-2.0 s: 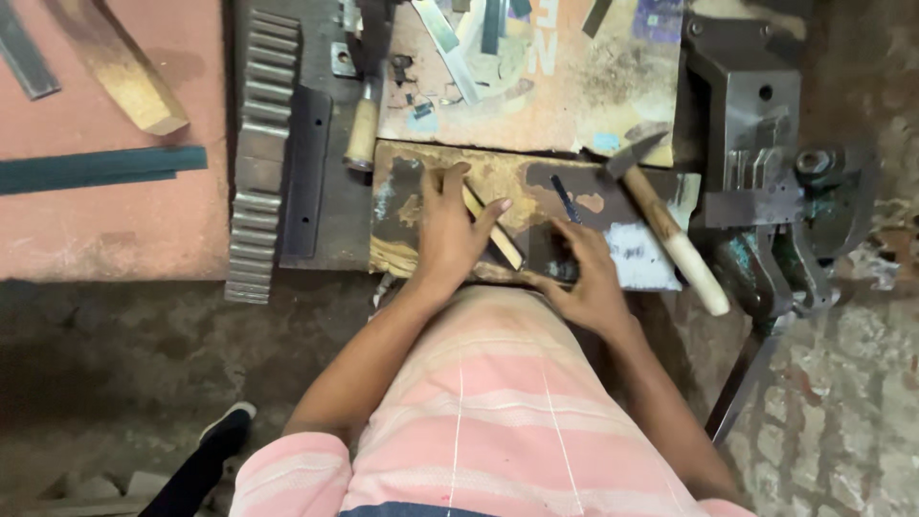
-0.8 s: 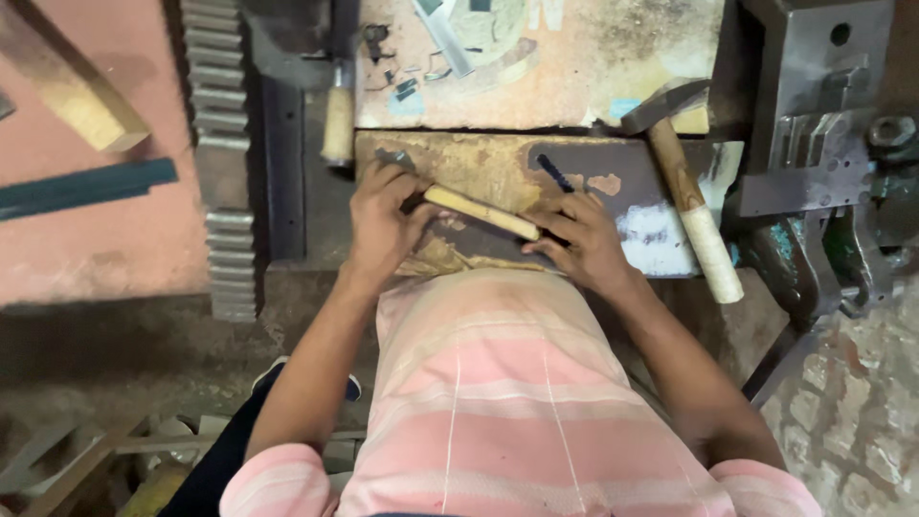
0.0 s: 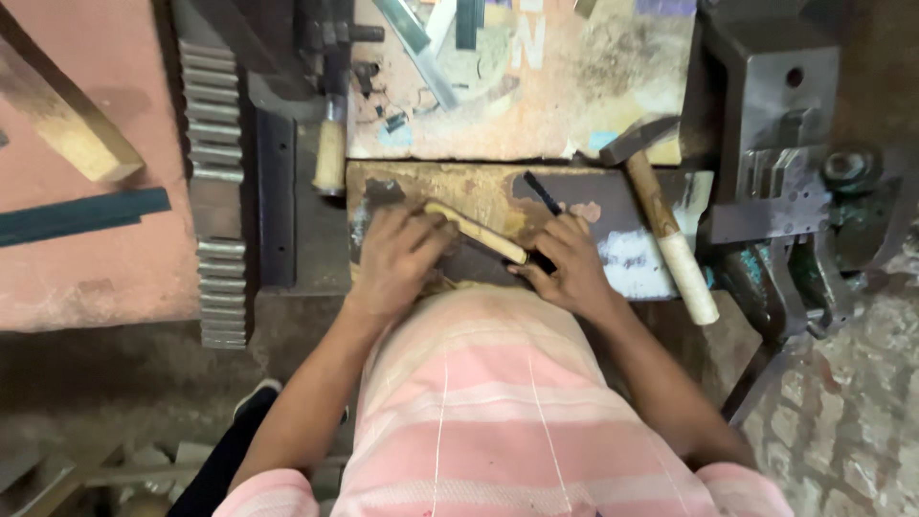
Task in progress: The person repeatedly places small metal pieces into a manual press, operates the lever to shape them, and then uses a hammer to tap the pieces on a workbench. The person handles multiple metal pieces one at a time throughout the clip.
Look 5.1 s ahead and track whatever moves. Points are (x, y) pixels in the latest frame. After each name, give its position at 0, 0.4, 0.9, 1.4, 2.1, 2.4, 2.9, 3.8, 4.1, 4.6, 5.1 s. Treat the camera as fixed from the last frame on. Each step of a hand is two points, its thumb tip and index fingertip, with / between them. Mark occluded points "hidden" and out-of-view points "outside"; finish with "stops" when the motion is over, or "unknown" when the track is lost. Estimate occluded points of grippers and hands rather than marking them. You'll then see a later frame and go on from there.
bent dark steel strip: (475, 238) (484, 223) (426, 254) outside outside outside outside hidden outside (199, 15) (572, 343)
small flat wooden piece: (477, 233) (490, 214) (541, 284) stops
hammer with wooden handle: (663, 224) (663, 224) (663, 224) (702, 212) (661, 330) (714, 342) (740, 223) (716, 130) (677, 110) (688, 221) (690, 196)
left hand: (437, 236)/(449, 215) (460, 232)/(463, 219) (440, 282)/(431, 235) outside unknown
right hand: (514, 270)/(526, 247) (528, 253)/(530, 239) (497, 253)/(468, 266) (677, 218)/(715, 219) (705, 358)/(643, 308) (600, 333)/(650, 335) (631, 139)/(668, 175) (594, 94)/(619, 106) (617, 126)/(632, 134) (604, 204)/(610, 188) (586, 355)/(634, 312)

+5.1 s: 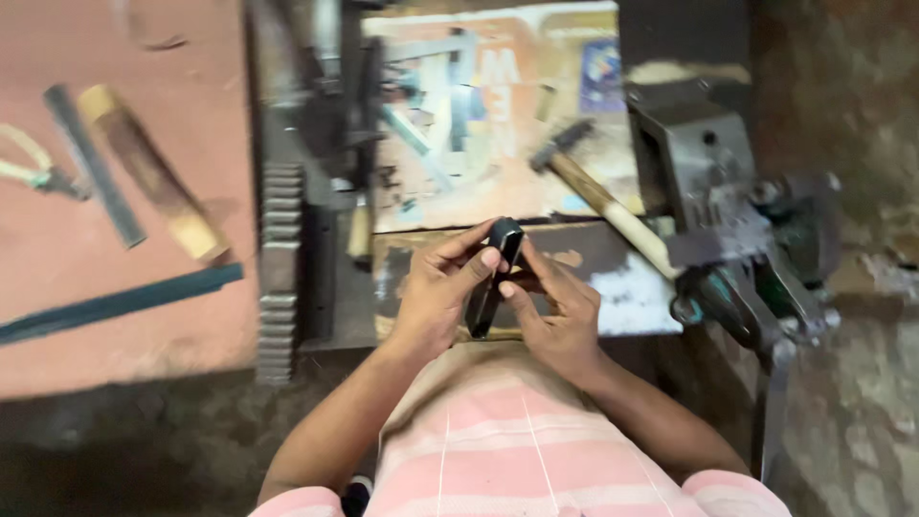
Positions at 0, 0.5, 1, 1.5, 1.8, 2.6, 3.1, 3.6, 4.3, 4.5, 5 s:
bent dark steel strip: (491, 276) (709, 186) (740, 157) (736, 159) (735, 164) (576, 302) (501, 272) (489, 270) (485, 273) (485, 275) (487, 283)
small flat wooden piece: (501, 289) (501, 289) (501, 289) (501, 289) (501, 289) (501, 289) (501, 289) (490, 273) (485, 271) (486, 275) (486, 282)
long steel press lever: (773, 419) (773, 419) (783, 500) (764, 489) (745, 480) (756, 385) stops
left hand: (496, 257)/(499, 226) (713, 194)/(720, 171) (731, 172)/(735, 172) (720, 174)/(733, 175) (719, 172)/(734, 173) (540, 328)/(539, 283) (466, 258)/(465, 248) (485, 271)/(452, 237) (469, 270)/(475, 251) (466, 273)/(476, 254) (473, 285)/(472, 264)
right hand: (505, 284)/(522, 236) (755, 383)/(799, 387) outside outside outside (615, 289)/(611, 278) (543, 273)/(538, 264) (524, 277)/(520, 267) (509, 288)/(516, 273) (510, 289)/(518, 276) (520, 288)/(516, 272)

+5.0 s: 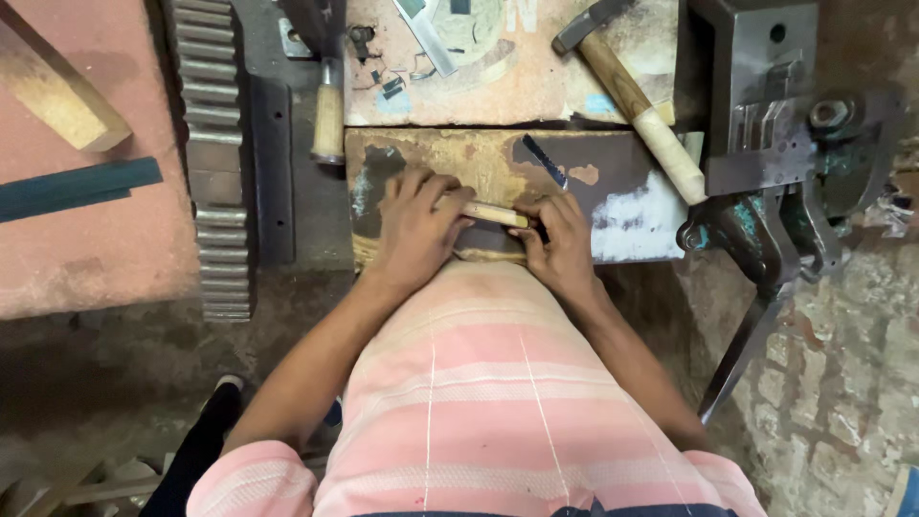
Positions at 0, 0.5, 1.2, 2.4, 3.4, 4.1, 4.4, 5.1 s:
bent dark steel strip: (485, 218) (483, 221) (686, 161) (892, 75) hidden (571, 233) (451, 233) (349, 211)
small flat wooden piece: (484, 211) (481, 217) (468, 201) (468, 201) (468, 201) (468, 201) (468, 201) (393, 205)
long steel press lever: (737, 356) (737, 356) (737, 356) (678, 441) (664, 385) (744, 346) stops
left hand: (469, 219)/(472, 194) (457, 235)/(461, 218) (672, 213)/(682, 179) (852, 90)/(881, 69) (853, 75)/(860, 60) (549, 246)/(528, 200) (408, 256)/(394, 229) (351, 253)/(299, 190)
right hand: (524, 227)/(523, 209) (521, 239)/(526, 221) (624, 239)/(617, 244) (695, 504)/outside (664, 428)/(672, 446) (608, 257)/(600, 231) (511, 246)/(528, 190) (423, 220)/(384, 210)

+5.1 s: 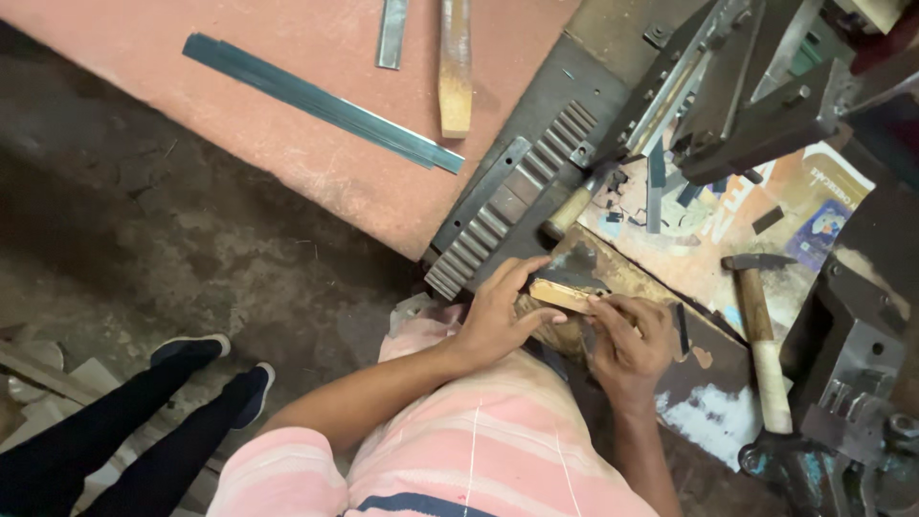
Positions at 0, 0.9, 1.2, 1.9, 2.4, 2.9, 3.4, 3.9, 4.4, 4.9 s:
bent dark steel strip: (566, 287) (577, 302) (587, 294) (623, 319) (589, 316) (595, 337) (589, 337) (597, 344) (644, 386) (609, 355)
small flat wooden piece: (566, 297) (572, 302) (574, 298) (612, 322) (584, 311) (577, 335) (567, 338) (575, 344) (627, 393) (586, 373)
left hand: (560, 316)/(548, 258) (569, 289)/(558, 268) (571, 289)/(555, 264) (586, 302)/(606, 281) (574, 316)/(573, 268) (583, 328)/(593, 316) (575, 329)/(584, 309) (580, 344)/(571, 322) (626, 443)/(643, 386) (604, 395)/(604, 368)
right hand: (603, 318)/(594, 299) (587, 326)/(591, 306) (602, 345)/(644, 304) (648, 344)/(665, 327) (632, 343)/(642, 330) (607, 359)/(623, 331) (602, 353)/(614, 340) (627, 354)/(633, 339) (702, 355)/(660, 340) (623, 363)/(621, 325)

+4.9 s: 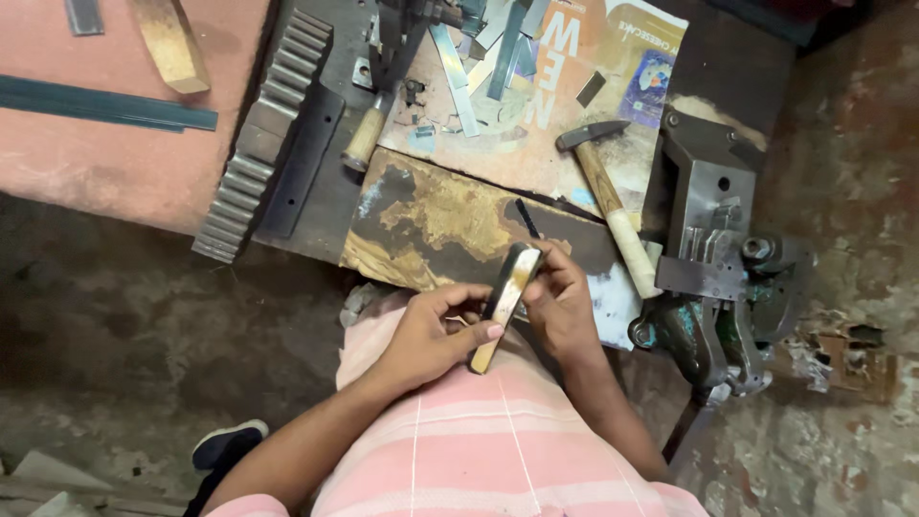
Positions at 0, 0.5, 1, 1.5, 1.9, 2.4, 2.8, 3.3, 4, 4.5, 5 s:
bent dark steel strip: (504, 287) (466, 249) (534, 241) (650, 226) (732, 210) (735, 211) (747, 214) (766, 214) (742, 214) (770, 176) (729, 221)
small flat wooden piece: (504, 310) (499, 254) (518, 255) stops
long steel press lever: (682, 428) (682, 428) (682, 428) (682, 428) (588, 499) (579, 491) (575, 491) (580, 484) outside outside (596, 468)
left hand: (499, 331)/(502, 302) (477, 273)/(465, 250) (540, 269)/(539, 224) (656, 234)/(679, 209) (713, 216)/(721, 220) (717, 213)/(732, 217) (729, 205)/(744, 213) (753, 202)/(762, 202) (718, 207)/(774, 200) (737, 206)/(741, 202) (727, 207)/(723, 198)
right hand: (519, 292)/(517, 253) (503, 269)/(512, 246) (544, 251)/(553, 233) (661, 377)/(690, 389) outside outside outside outside outside outside (585, 509)/outside

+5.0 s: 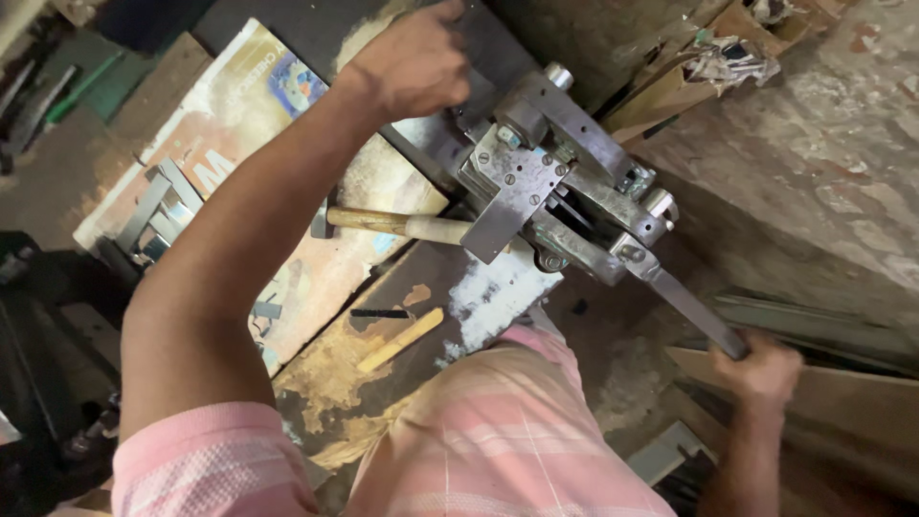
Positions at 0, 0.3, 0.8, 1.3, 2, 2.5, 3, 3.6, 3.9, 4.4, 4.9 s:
bent dark steel strip: (457, 93) (452, 94) (344, 332) (319, 354) (326, 355) (337, 358) (323, 375) (305, 380) (323, 364) (344, 373) (357, 360)
small flat wooden piece: (401, 340) (401, 340) (401, 340) (415, 268) (409, 305) (352, 341) (338, 354) (333, 370) (349, 365) (372, 370) (382, 358)
long steel press lever: (695, 312) (692, 310) (598, 315) stops
left hand: (438, 90)/(424, 93) (429, 90)/(416, 95) (323, 352)/(325, 318) (319, 388)/(289, 380) (315, 385)/(314, 370) (318, 385)/(323, 363) (342, 395)/(313, 374) (320, 385)/(305, 379) (316, 398)/(302, 393) (360, 395)/(328, 378) (358, 397)/(330, 376)
right hand: (733, 343)/(754, 358) (726, 354)/(757, 363) (504, 300)/(508, 286) (428, 273)/(422, 258) (390, 305)/(396, 313) (367, 338)/(344, 328) (346, 351)/(311, 354) (345, 392)/(290, 380) (360, 350)/(340, 313) (386, 368)/(339, 334) (410, 350)/(376, 325)

